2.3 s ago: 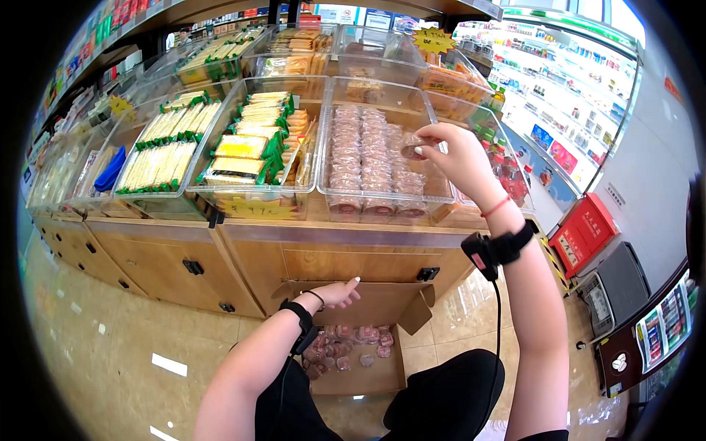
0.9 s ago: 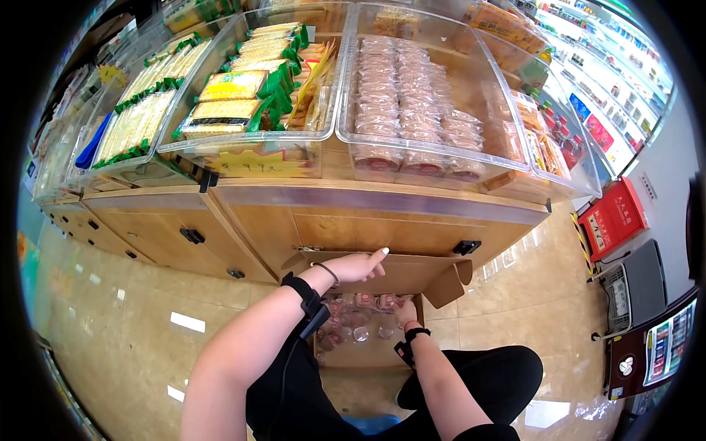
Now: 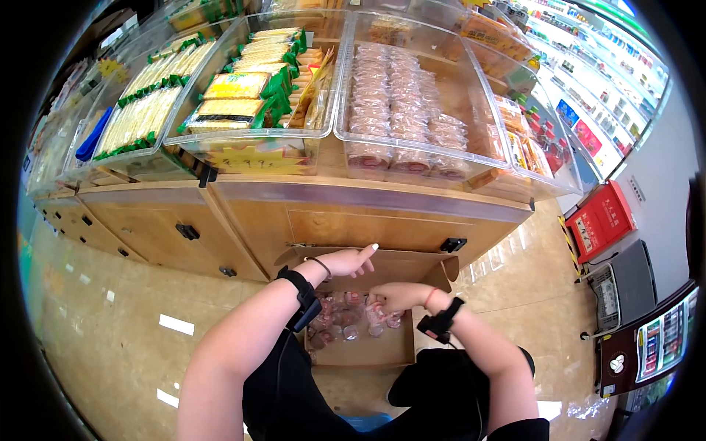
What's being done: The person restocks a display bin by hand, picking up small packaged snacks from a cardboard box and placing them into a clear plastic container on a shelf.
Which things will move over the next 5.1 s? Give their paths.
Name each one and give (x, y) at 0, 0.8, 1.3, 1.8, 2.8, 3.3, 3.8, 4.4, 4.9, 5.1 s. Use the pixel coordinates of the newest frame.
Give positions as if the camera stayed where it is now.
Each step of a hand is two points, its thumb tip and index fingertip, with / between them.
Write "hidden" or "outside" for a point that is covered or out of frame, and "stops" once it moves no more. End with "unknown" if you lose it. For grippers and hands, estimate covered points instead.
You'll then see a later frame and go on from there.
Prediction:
round pink wrapped snack: (376, 302) (443, 104) (446, 115) (446, 115) (446, 115) (446, 115) (446, 115) (446, 115) hidden hidden
round pink wrapped snack: (375, 330) (375, 330) (375, 330) (375, 330) (362, 340) (368, 325) (377, 294) (450, 75) (444, 107) (444, 107)
right hand: (380, 312)/(372, 303) (462, 103)/(452, 92) (479, 106)/(450, 88) (384, 306)/(382, 304) (358, 345)/(369, 329) (362, 323)/(351, 321) (381, 295)/(370, 288) (466, 80)/(462, 64) (466, 102)/(448, 86) (424, 259)/(396, 252)

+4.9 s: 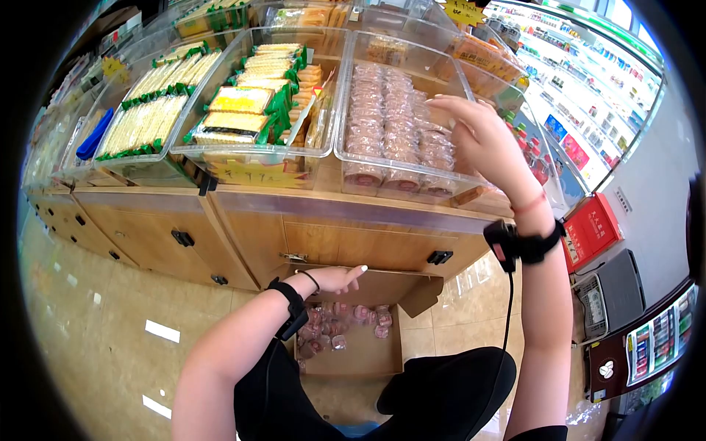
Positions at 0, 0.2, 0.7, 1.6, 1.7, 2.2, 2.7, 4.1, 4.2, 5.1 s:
round pink wrapped snack: (384, 319) (384, 319) (376, 317) (365, 313) (369, 311) (441, 102) (431, 124) stops
round pink wrapped snack: hidden hidden hidden hidden hidden (383, 331) (383, 331) (385, 331) (386, 332) (383, 261)
right hand: (455, 125)/(439, 111) (414, 268)/(390, 261) (367, 312)/(371, 305) (365, 316)/(363, 309) (377, 309)/(368, 300) (459, 107)/(455, 95) (451, 125)/(434, 119) (368, 335)/(365, 330) (371, 336)/(369, 331) (408, 260)/(404, 244)

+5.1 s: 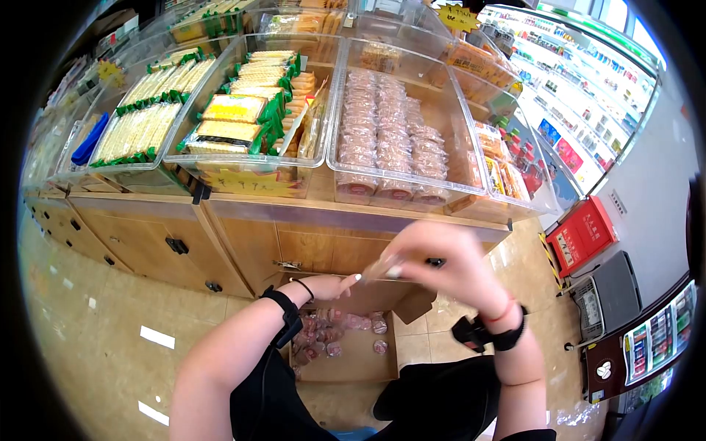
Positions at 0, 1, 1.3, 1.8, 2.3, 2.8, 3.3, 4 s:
round pink wrapped snack: (376, 270) (420, 127) stops
round pink wrapped snack: (379, 347) (379, 347) (379, 347) (379, 347) (374, 348) (371, 349) (365, 348) (369, 328)
left hand: (358, 274)/(347, 298) (360, 275)/(347, 294) (359, 271)/(347, 293) (357, 267)/(348, 289) (356, 267)/(348, 289) (356, 267)/(348, 289) (356, 265)/(348, 288) (355, 259)/(353, 283)
right hand: (401, 270)/(396, 254) (441, 132)/(415, 116) (448, 201)/(419, 184) (374, 317)/(370, 313) (378, 349)/(381, 341) (368, 354)/(384, 352) (359, 353)/(372, 354) (357, 326)/(353, 322)

